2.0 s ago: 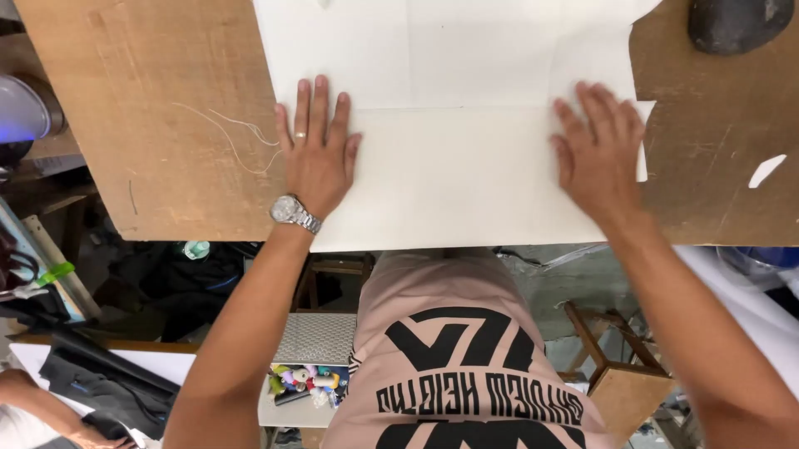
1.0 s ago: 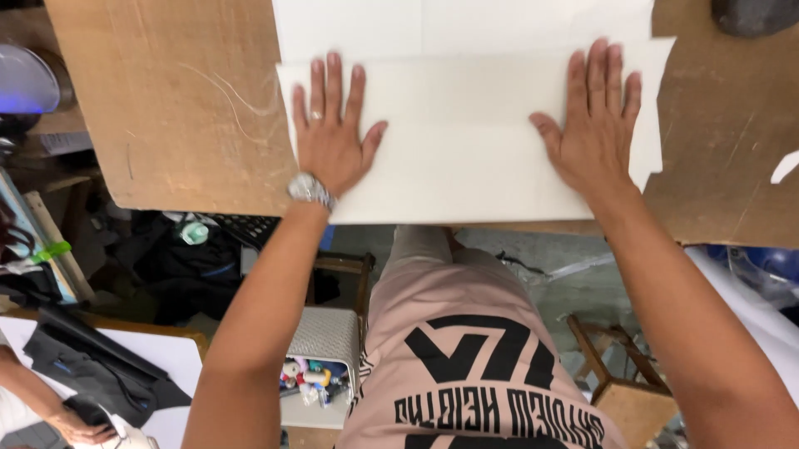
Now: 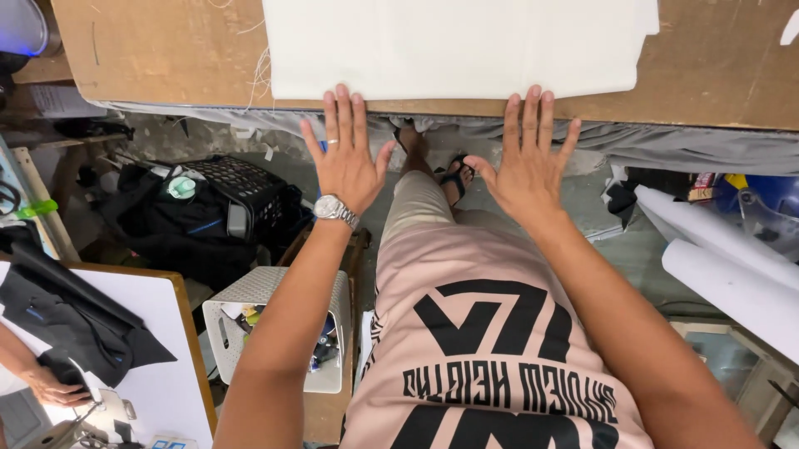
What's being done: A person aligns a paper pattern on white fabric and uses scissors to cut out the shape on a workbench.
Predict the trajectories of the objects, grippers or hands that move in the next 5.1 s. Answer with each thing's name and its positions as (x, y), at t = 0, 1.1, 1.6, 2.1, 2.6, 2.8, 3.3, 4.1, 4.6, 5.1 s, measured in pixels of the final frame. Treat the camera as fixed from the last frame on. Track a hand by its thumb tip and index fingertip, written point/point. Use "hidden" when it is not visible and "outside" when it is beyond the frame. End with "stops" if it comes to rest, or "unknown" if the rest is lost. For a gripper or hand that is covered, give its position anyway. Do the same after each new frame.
white fabric piece: (459, 31) outside outside outside outside outside outside outside outside outside
left hand: (396, 140)/(358, 94) outside outside outside (410, 124)/(387, 71) (395, 118)/(367, 67) (373, 127)/(348, 74) (327, 120)/(301, 70) outside outside
right hand: (464, 157)/(513, 95) outside outside unknown

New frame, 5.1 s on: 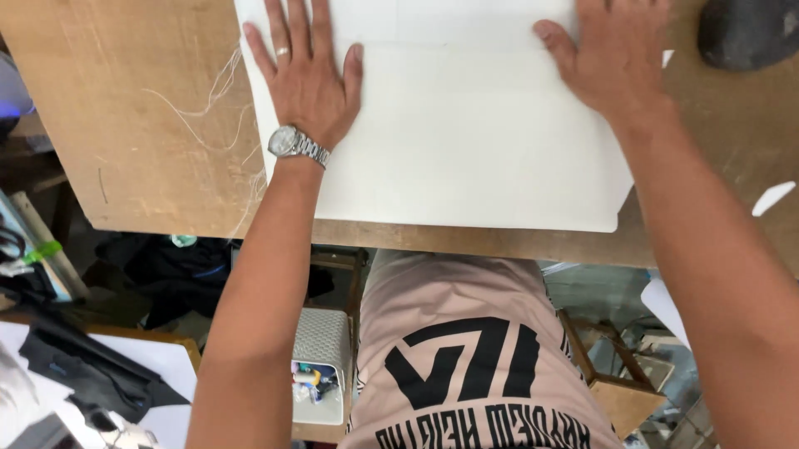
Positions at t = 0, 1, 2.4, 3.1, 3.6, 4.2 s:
white fabric piece: (443, 62) (468, 244) stops
yellow paper pattern: hidden outside hidden (425, 107) (223, 134) (272, 127)
right hand: (535, 20)/outside (738, 60)/(773, 10) unknown

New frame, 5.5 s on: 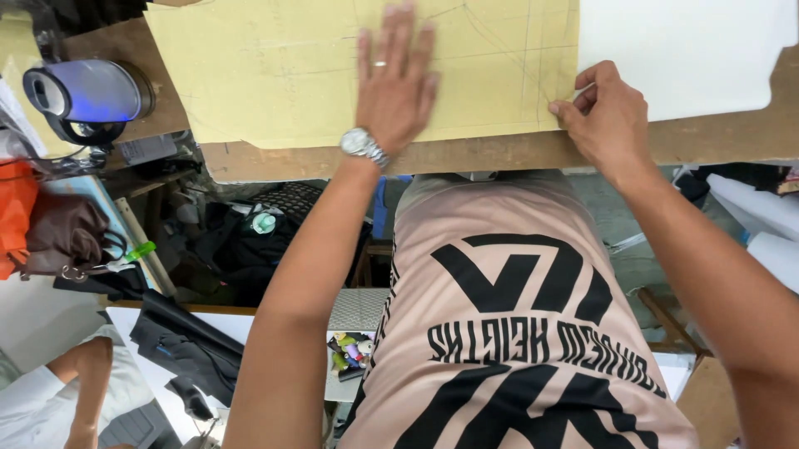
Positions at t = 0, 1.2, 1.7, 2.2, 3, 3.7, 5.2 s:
white fabric piece: (668, 44) (668, 44) outside outside (600, 46) outside (588, 103)
yellow paper pattern: (368, 69) outside hidden hidden hidden hidden hidden
right hand: (554, 104)/(579, 89) outside outside (785, 11)/(796, 5) (796, 121)/(779, 102) outside (600, 179)/(666, 125)

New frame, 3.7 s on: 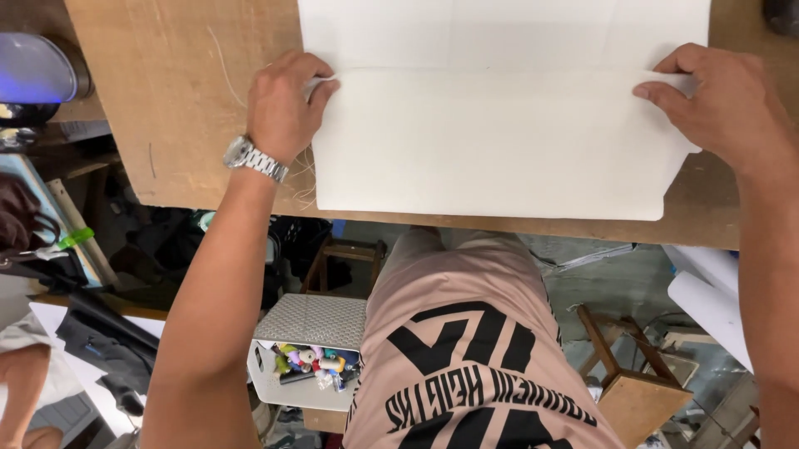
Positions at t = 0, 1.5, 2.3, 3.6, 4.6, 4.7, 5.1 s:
white fabric piece: (499, 75) (482, 217) (487, 215) (403, 333) stops
yellow paper pattern: hidden hidden hidden outside (313, 133) (314, 142) (307, 143)
left hand: (334, 79)/(327, 76) (400, 238)/(369, 196) (383, 235)/(350, 194) outside (257, 163)/(227, 109) (251, 166)/(219, 113) (287, 146)/(259, 95)
right hand: (644, 86)/(661, 78) (522, 248)/(582, 209) (535, 241)/(588, 194) outside (505, 192)/(514, 212) (505, 188)/(514, 202) (502, 177)/(516, 196)

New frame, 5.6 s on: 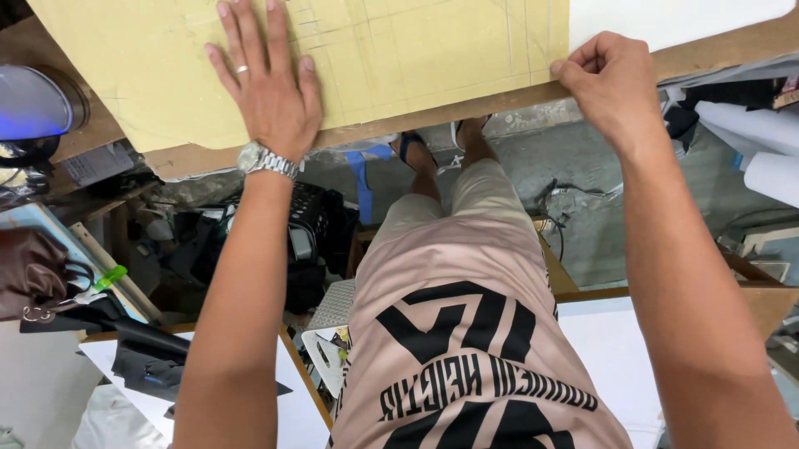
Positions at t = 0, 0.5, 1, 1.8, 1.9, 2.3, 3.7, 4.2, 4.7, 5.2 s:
yellow paper pattern: (325, 60) (331, 63) (331, 67) (332, 76) (328, 77) (330, 76) (327, 7) (293, 13) (301, 13) (311, 15)
left hand: (308, 54)/(270, 1) (319, 54)/(284, 2) (389, 61)/(371, 10) (402, 84)/(365, 13) (400, 79)/(364, 15) (401, 78)/(364, 14) (386, 86)/(410, 3) (388, 73)/(414, 14) (384, 70)/(416, 1) (383, 69)/outside
right hand: (554, 64)/(567, 76) (551, 66)/(565, 75) (555, 65)/(569, 74) (547, 70)/(563, 79) (549, 69)/(562, 79) (551, 69)/(562, 78) (540, 11)/outside (450, 100)/(441, 93) (526, 28)/(531, 5) (559, 26)/outside

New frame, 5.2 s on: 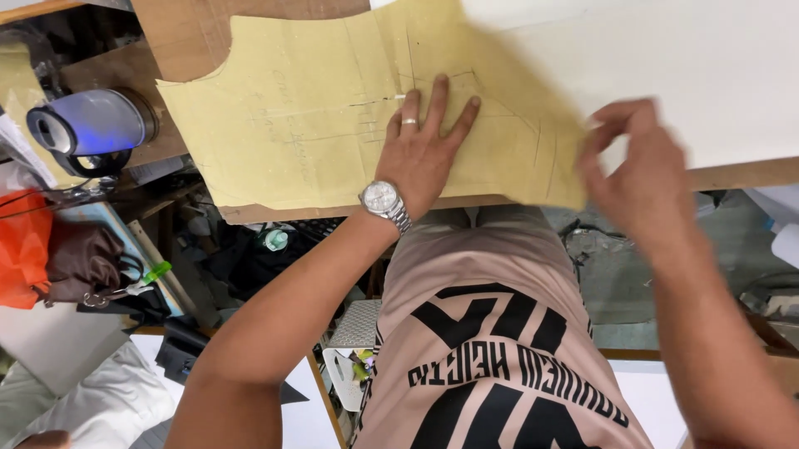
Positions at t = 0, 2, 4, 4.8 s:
yellow paper pattern: (375, 112) hidden (404, 152) (370, 98)

